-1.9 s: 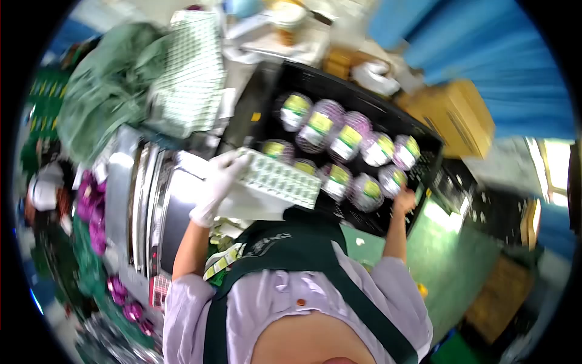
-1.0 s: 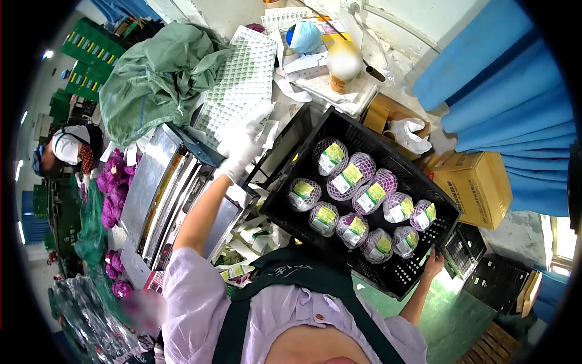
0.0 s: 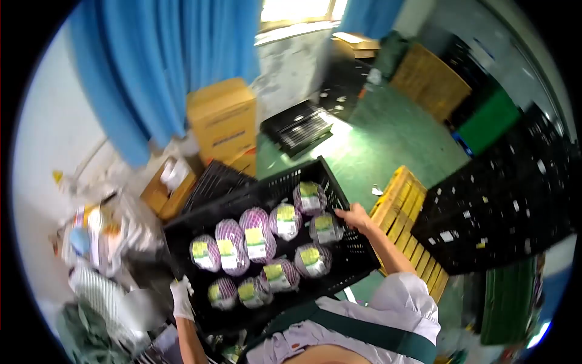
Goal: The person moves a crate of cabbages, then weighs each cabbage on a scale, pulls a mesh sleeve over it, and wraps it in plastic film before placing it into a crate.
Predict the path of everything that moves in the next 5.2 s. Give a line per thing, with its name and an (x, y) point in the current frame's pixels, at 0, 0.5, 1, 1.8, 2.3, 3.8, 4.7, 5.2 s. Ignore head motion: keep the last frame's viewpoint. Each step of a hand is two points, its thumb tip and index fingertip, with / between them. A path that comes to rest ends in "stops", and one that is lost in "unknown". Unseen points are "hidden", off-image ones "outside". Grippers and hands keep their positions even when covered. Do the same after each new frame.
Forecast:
black crate of wrapped cabbages: (268, 248) (290, 230) (368, 206) (535, 103) (563, 137) hidden hidden hidden
left hand: (183, 275)/(184, 280) (219, 191)/(215, 198) (314, 118)/(310, 127) outside/(473, 13) (497, 36)/(501, 43) unknown
right hand: (334, 211)/(344, 220) (348, 255)/(351, 265) (424, 283)/(416, 288) unknown

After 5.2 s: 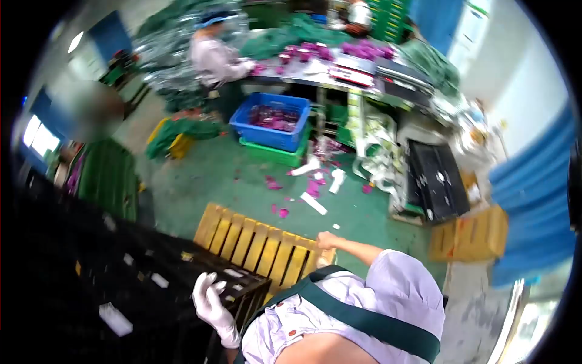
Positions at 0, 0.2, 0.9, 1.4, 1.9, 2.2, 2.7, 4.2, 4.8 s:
black folding crate: (438, 179) (438, 179) (438, 179) (438, 179) (439, 183) (446, 170) (451, 170) (443, 161) (438, 133)
left hand: (207, 287)/(203, 276) (267, 232)/(269, 231) (314, 177)/(310, 178) (373, 164)/(369, 165) (410, 140)/(408, 141) (433, 158)/(434, 158) (446, 163)/(440, 160) (448, 126)/(451, 123) (395, 82)/(394, 81)
right hand: (318, 243)/(319, 242) (371, 255)/(371, 259) (384, 252)/(382, 253) (430, 198)/(428, 200) (436, 182)/(442, 187) (455, 173)/(458, 176) (460, 178)/(461, 181) (451, 204)/(451, 208) (437, 115)/(437, 116)

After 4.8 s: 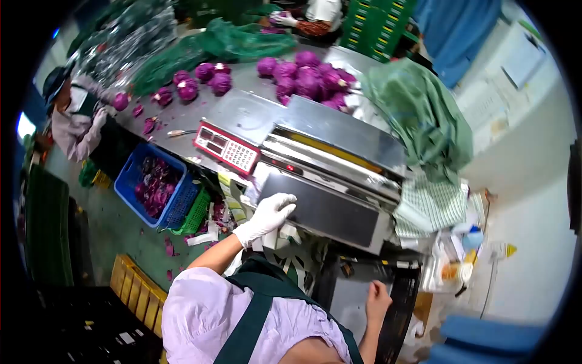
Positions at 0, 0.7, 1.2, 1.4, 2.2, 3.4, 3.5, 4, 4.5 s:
green woven sack: (420, 114) (420, 114) (420, 114) (420, 114) (433, 113) (428, 111) stops
red cabbage: (335, 80) (335, 80) (341, 79) (340, 76) (240, 101) (219, 100) stops
white foam mesh sleeve: hidden hidden hidden hidden hidden (263, 139) (255, 144) (270, 113) (250, 101)
left hand: (292, 207)/(293, 199) (257, 89)/(254, 85) (336, 88)/(345, 66) (337, 83)/(341, 67) (242, 103)/(234, 87) (265, 108)/(267, 103) (258, 115)/(260, 112) (247, 121)/(252, 124) (225, 119)/(222, 118)
right hand: (373, 285)/(374, 283) (273, 190)/(277, 188) (299, 163)/(302, 163) (356, 125)/(359, 128) (417, 116)/(421, 116) (272, 100)/(276, 94) (269, 97)/(272, 92) (261, 89)/(260, 91) (257, 77)/(263, 81)

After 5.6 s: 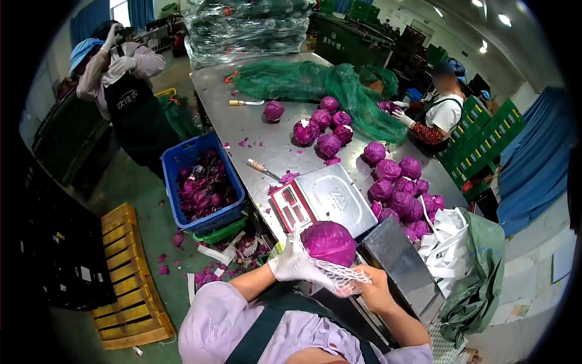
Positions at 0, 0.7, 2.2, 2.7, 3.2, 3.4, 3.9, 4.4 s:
red cabbage: (327, 246) (350, 280) (432, 272) (427, 269) stops
white foam mesh sleeve: (335, 271) (350, 279) (431, 271) (426, 268) stops
piece of clear plastic film: hidden hidden hidden hidden hidden hidden (406, 295) (404, 270)
left hand: (319, 246)/(335, 238) (345, 262)/(358, 260) (412, 274)/(427, 263) (417, 263)/(434, 250) (371, 273)/(386, 275) (366, 274)/(376, 270) (386, 277)/(381, 280) (417, 267)/(427, 244)
right hand: (351, 281)/(343, 278) (371, 279)/(364, 273) (428, 307)/(436, 298) (439, 280)/(449, 271) (414, 332)/(413, 323) (407, 330)/(409, 324) (431, 333)/(429, 331) (439, 284)/(450, 270)

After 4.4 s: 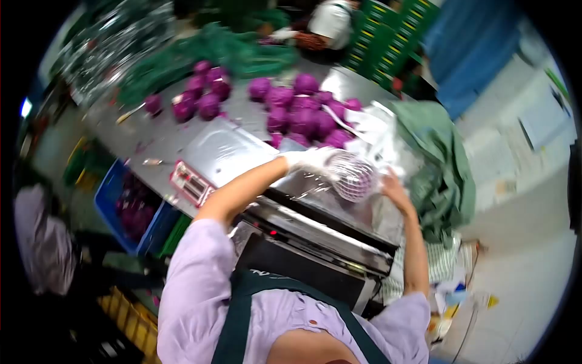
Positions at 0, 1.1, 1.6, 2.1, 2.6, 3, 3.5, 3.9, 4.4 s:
red cabbage: (352, 176) (296, 278) (297, 286) (296, 336) (316, 343) (351, 348) (352, 330) hidden hidden
white foam mesh sleeve: (352, 176) (296, 278) (297, 286) (294, 334) (316, 342) (351, 348) (352, 330) hidden hidden
piece of clear plastic film: (332, 189) (311, 273) (306, 283) (316, 331) (316, 342) (351, 348) (352, 330) hidden hidden
left hand: (335, 181)/(339, 151) (273, 267)/(260, 275) (285, 264)/(281, 259) (310, 314)/(319, 315) (321, 309)/(327, 325) (353, 323)/(346, 325) (288, 207)/(293, 215) (297, 132)/(291, 105) (307, 128)/(304, 102)
right hand: (383, 189)/(390, 168) (326, 288)/(316, 299) (324, 286)/(325, 292) (356, 299)/(365, 309) (333, 331)/(339, 315) (358, 353)/(355, 341) (398, 312)/(395, 314) (369, 151)/(372, 136) (378, 114)/(383, 104)

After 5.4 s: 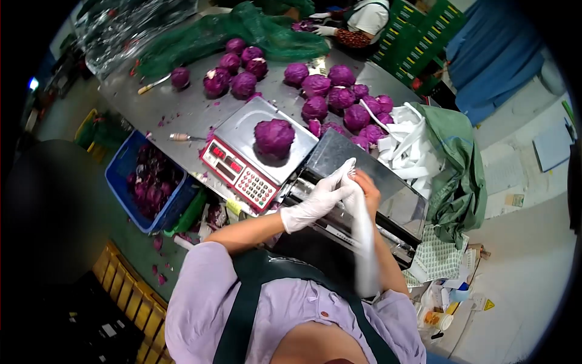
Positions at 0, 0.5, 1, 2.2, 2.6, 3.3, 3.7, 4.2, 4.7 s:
red cabbage: (274, 138) (274, 138) (279, 141) (345, 194) (378, 180) (385, 182) (385, 182) (373, 220) (328, 259)
white foam mesh sleeve: (358, 218) (306, 195) (277, 132) (349, 198) (378, 181) (386, 183) (386, 183) (376, 222) (329, 259)
piece of clear plastic film: hidden hidden hidden hidden hidden (364, 228) (385, 190) (372, 223) (336, 261)
left hand: (353, 187)/(352, 163) (270, 142)/(280, 147) (256, 125)/(257, 136) (331, 167)/(346, 168) (369, 158)/(371, 159) (331, 214)/(327, 217) (369, 179)/(385, 150) (364, 230)/(360, 201) (316, 248)/(310, 253)
right hand: (347, 184)/(349, 177) (310, 176)/(313, 173) (296, 126)/(289, 135) (377, 185)/(366, 183) (400, 175)/(394, 169) (392, 255)/(390, 252) (411, 197)/(425, 174) (379, 241)/(381, 219) (345, 279)/(344, 286)

